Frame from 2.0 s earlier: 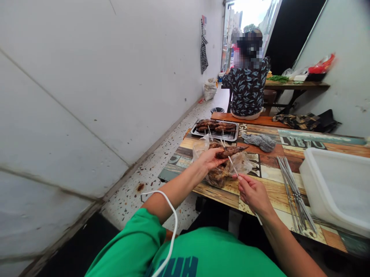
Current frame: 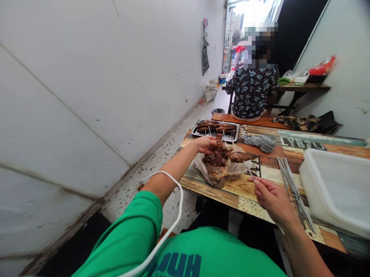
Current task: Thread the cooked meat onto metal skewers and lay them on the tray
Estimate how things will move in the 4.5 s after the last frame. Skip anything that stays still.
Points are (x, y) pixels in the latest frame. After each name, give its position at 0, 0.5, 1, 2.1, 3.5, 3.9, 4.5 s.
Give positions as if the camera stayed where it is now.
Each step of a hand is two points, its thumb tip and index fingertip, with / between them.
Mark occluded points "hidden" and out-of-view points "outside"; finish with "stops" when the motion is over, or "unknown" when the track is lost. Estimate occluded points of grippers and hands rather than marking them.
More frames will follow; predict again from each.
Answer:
metal skewer: (258, 189) (249, 191) (259, 194) (258, 194) (266, 191) (266, 192) (261, 193)
long piece of cooked meat: (243, 157) (234, 163) (243, 161) (240, 162) (250, 158) (250, 159) (244, 161)
long piece of cooked meat: (217, 146) (217, 152) hidden (219, 149) (224, 152) (223, 149) (221, 144)
right hand: (253, 180)/(247, 179) (244, 185)/(239, 186) (253, 185)/(247, 184) (252, 186)/(245, 186) (262, 184)/(254, 183) (262, 185)/(254, 183) (257, 185)/(249, 185)

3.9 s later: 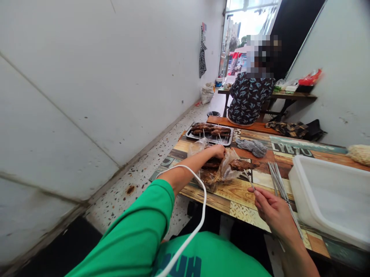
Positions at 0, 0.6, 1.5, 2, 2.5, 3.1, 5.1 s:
metal skewer: (257, 198) (253, 199) (249, 199) (245, 201) (235, 196) (238, 195) (239, 196)
long piece of cooked meat: (242, 165) (237, 166) (233, 167) (231, 169) (222, 166) (225, 166) (226, 164)
long piece of cooked meat: (216, 153) (214, 148) (211, 151) (207, 150) (210, 146) (214, 145) (219, 146)
right hand: (253, 191)/(246, 189) (249, 192)/(241, 190) (244, 191)/(237, 190) (240, 195)/(234, 195) (232, 193)/(226, 193) (235, 193)/(228, 192) (235, 192)/(229, 191)

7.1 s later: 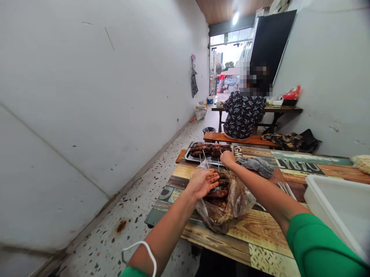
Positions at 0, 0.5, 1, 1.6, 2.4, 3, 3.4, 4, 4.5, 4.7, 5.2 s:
metal skewer: hidden hidden hidden (300, 218) (287, 260) (280, 260) (268, 248) (277, 251) (279, 252) (283, 255) (283, 257)
left hand: (214, 174)/(215, 170) (216, 181)/(217, 175) (224, 191)/(224, 188) (215, 189)/(217, 185) (217, 187)/(219, 183) (219, 182)/(225, 173) (220, 176)/(224, 175) (221, 176)/(225, 175) (220, 177)/(226, 176) (220, 176)/(226, 175) (223, 178)/(226, 178)
right hand: (218, 157)/(221, 155) (231, 158)/(234, 158) (295, 212)/(289, 212) (294, 202)/(292, 203) (267, 222)/(259, 215) (263, 227)/(251, 213) (259, 237)/(252, 230) (266, 237)/(250, 223) (266, 238)/(251, 223) (269, 240)/(253, 225) (268, 240)/(252, 225)

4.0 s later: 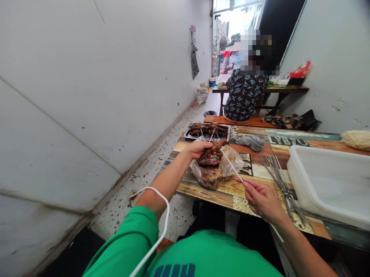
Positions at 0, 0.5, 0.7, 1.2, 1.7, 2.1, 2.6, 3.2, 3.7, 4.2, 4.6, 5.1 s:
metal skewer: (250, 193) (252, 195) (254, 196) (255, 197) (254, 197) (253, 197) (251, 195) (251, 195) (244, 189) (249, 167) (256, 176) (251, 190)
thick piece of cooked meat: (215, 147) (215, 148) (215, 148) (217, 149) (219, 150) (219, 149) (220, 148) (220, 151) (222, 154) (232, 144) (237, 152) (228, 164)
left hand: (214, 146)/(217, 146) (213, 147)/(218, 146) (213, 147)/(218, 146) (215, 147)/(218, 148) (218, 149)/(220, 149) (217, 148)/(219, 148) (218, 148)/(221, 147) (220, 150)/(222, 149) (222, 153)/(223, 153) (216, 162)/(216, 160) (214, 161)/(215, 161) (214, 144)/(217, 145)
right hand: (242, 182)/(234, 179) (243, 184)/(235, 180) (244, 185)/(236, 181) (244, 185)/(236, 181) (243, 185)/(235, 181) (245, 186)/(236, 181) (242, 184)/(234, 178) (242, 183)/(235, 179) (231, 170)/(228, 172) (237, 152)/(236, 156) (243, 162)/(241, 165) (238, 174)/(236, 177)

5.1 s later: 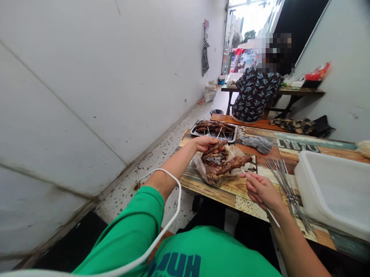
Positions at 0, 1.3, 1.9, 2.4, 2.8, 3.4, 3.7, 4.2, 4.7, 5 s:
metal skewer: (257, 192) (256, 190) (253, 186) (252, 185) (252, 184) (251, 187) (252, 185) (249, 182) stops
thick piece of cooked meat: (234, 164) (234, 162) (233, 159) (232, 158) (231, 158) (231, 160) (232, 159) (231, 155) stops
slim piece of cooked meat: (216, 147) (219, 144) (219, 141) (219, 141) (218, 141) (219, 143) (220, 142) (224, 145) (222, 147) (222, 148)
right hand: (244, 174)/(241, 177) (243, 172)/(239, 175) (242, 170)/(239, 172) (240, 169)/(237, 171) (242, 169)/(238, 172) (240, 171)/(236, 173) (243, 170)/(239, 172) (239, 166)/(236, 168) (240, 173)/(236, 171) (242, 172)/(237, 171)

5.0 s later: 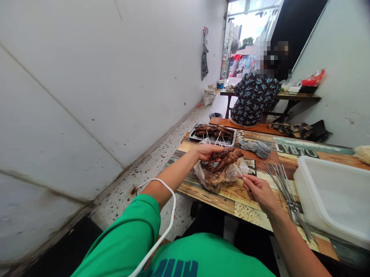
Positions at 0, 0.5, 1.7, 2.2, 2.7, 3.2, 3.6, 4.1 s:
metal skewer: (247, 186) (248, 185) (257, 188) (257, 186) (253, 184) stops
thick piece of cooked meat: (229, 158) (230, 158) (236, 168) (236, 166) (232, 164) (235, 166) (238, 165) (236, 167)
slim piece of cooked meat: (221, 153) (224, 150) (222, 150) (221, 149) (218, 148) (216, 148) stops
left hand: (226, 149)/(224, 150) (226, 155)/(227, 150) (223, 155)/(228, 150) (221, 154)/(227, 149) (218, 151)/(223, 147) (216, 151)/(222, 146) stops
right hand: (241, 177)/(236, 177) (242, 178)/(237, 176) (254, 187)/(247, 186) (257, 185)/(249, 185) (250, 183)/(242, 181) (254, 185)/(246, 184) (258, 183)/(249, 182) (257, 186)/(248, 185)

